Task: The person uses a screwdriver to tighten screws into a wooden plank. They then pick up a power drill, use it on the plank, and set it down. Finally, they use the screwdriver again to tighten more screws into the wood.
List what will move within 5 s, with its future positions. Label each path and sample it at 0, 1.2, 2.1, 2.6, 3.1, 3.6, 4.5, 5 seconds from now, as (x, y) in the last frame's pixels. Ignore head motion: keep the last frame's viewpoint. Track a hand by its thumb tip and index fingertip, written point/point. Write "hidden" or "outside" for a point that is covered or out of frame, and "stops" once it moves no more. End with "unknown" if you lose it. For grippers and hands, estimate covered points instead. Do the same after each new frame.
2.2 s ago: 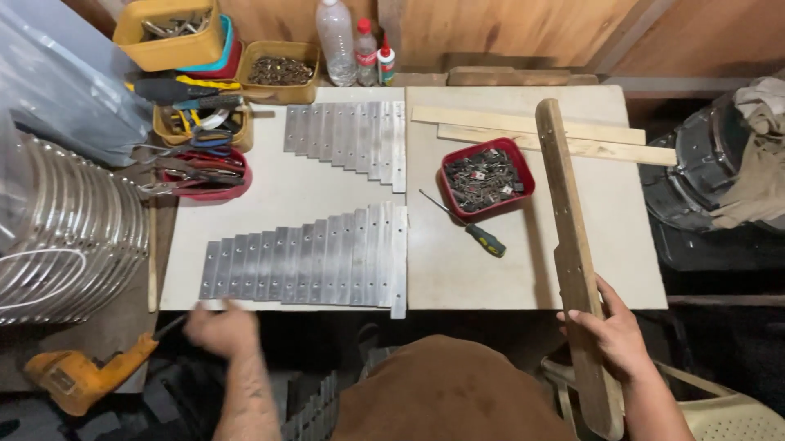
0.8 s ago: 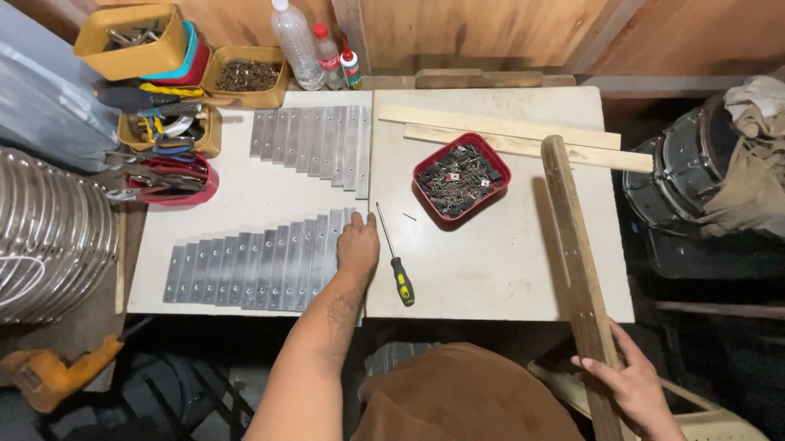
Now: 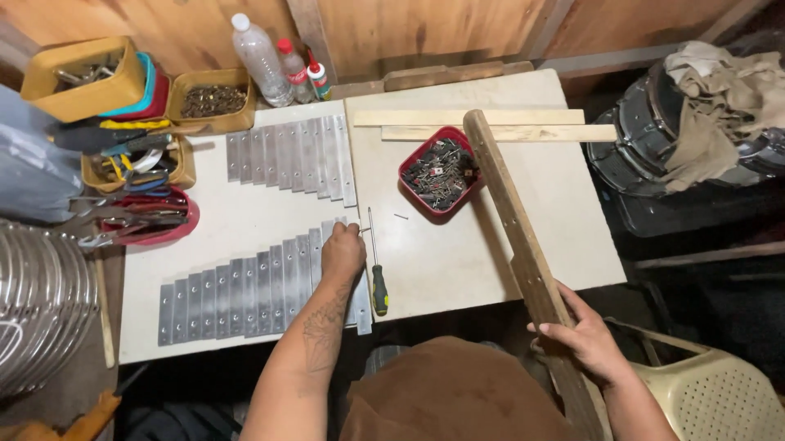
dark wooden plank: (530, 263) (519, 230) (509, 239) (516, 243) (509, 250) (510, 253) (508, 250) (514, 240)
long metal screw: (365, 229) (480, 210) (477, 220) (480, 222) (478, 233) (479, 236) (479, 238) (487, 221)
left hand: (353, 239)/(355, 236) (486, 214)/(483, 213) (483, 227)/(471, 217) (429, 236)/(429, 238) (470, 231)/(477, 248) (477, 239)/(472, 248) (479, 241)/(473, 252) (401, 281)/(387, 264)
right hand: (541, 326)/(548, 280) (557, 292)/(545, 246) (545, 298)/(532, 254) (548, 303)/(537, 257) (550, 309)/(535, 265) (558, 314)/(538, 269) (557, 311)/(535, 267) (549, 303)/(540, 259)

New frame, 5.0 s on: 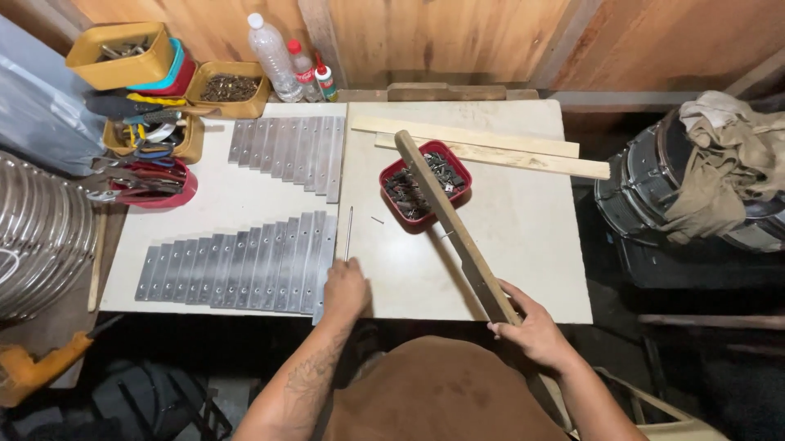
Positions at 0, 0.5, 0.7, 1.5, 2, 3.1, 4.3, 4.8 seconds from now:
dark wooden plank: (471, 257) (467, 250) (452, 238) (423, 208) (423, 207) (422, 207) (426, 215) (424, 216)
green and yellow screwdriver: (347, 255) (336, 254) (324, 232) (341, 207) (378, 158) (385, 146) (440, 93) (431, 93)
long metal screw: (448, 234) (448, 202) (443, 189) (414, 163) (416, 162) (413, 162) hidden hidden
left hand: (364, 280)/(355, 261) (338, 283)/(326, 265) (327, 265)/(312, 250) (333, 232)/(323, 217) (368, 172)/(360, 152) (374, 157)/(367, 136) (447, 112)/(426, 97) (438, 106)/(431, 92)
right hand: (492, 325)/(495, 281) (476, 268)/(478, 253) (456, 252)/(461, 244) (430, 216)/(439, 213) (437, 262)/(446, 258) (446, 275)/(449, 265) stops

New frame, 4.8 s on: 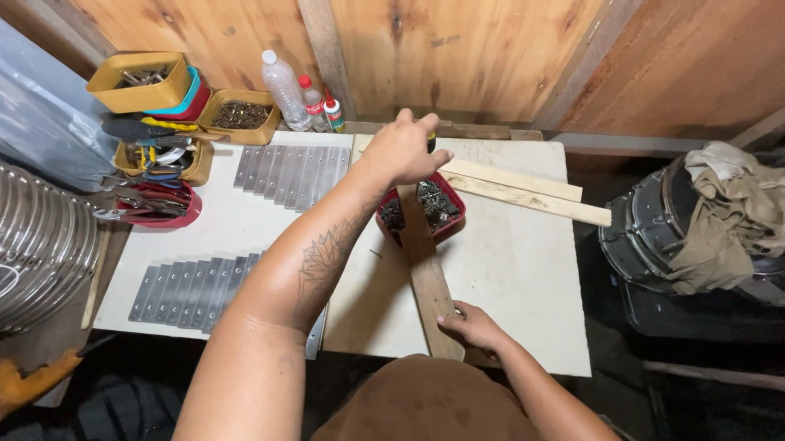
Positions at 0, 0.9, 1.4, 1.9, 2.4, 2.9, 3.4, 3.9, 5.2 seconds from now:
left hand: (438, 152)/(433, 137) (421, 137)/(414, 134) (440, 152)/(439, 129) (432, 141)/(429, 144) (425, 139)/(415, 140) (427, 143)/(428, 140) (431, 132)/(426, 136) (430, 125)/(423, 123) (442, 143)/(440, 140)
right hand: (437, 319)/(447, 303) (419, 172)/(419, 160) (430, 171)/(429, 165) (416, 172)/(422, 145) (425, 164)/(430, 150) (427, 161)/(423, 150) (418, 165)/(428, 140) (434, 156)/(436, 156) (432, 162)/(433, 155)

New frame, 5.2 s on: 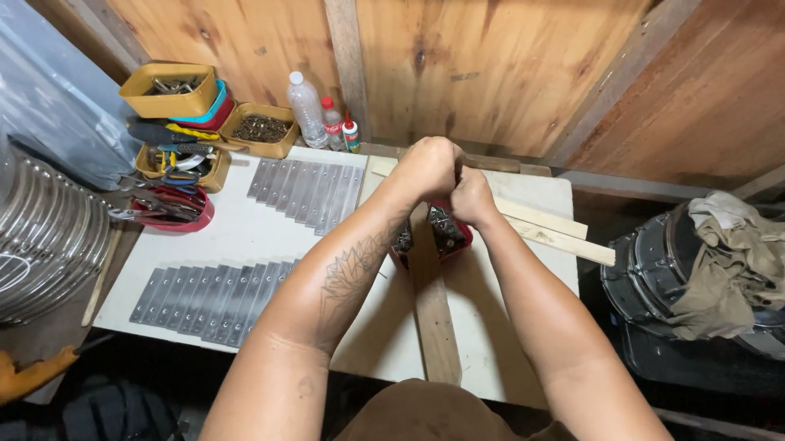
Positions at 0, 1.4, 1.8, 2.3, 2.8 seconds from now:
left hand: (458, 175)/(455, 172) (442, 161)/(446, 165) (454, 154)/(437, 157) (454, 176)/(454, 172) (444, 161)/(444, 164)
right hand: (444, 190)/(446, 184) (437, 192)/(439, 167) (449, 181)/(445, 174) (448, 189)/(448, 182) (435, 189)/(438, 181)

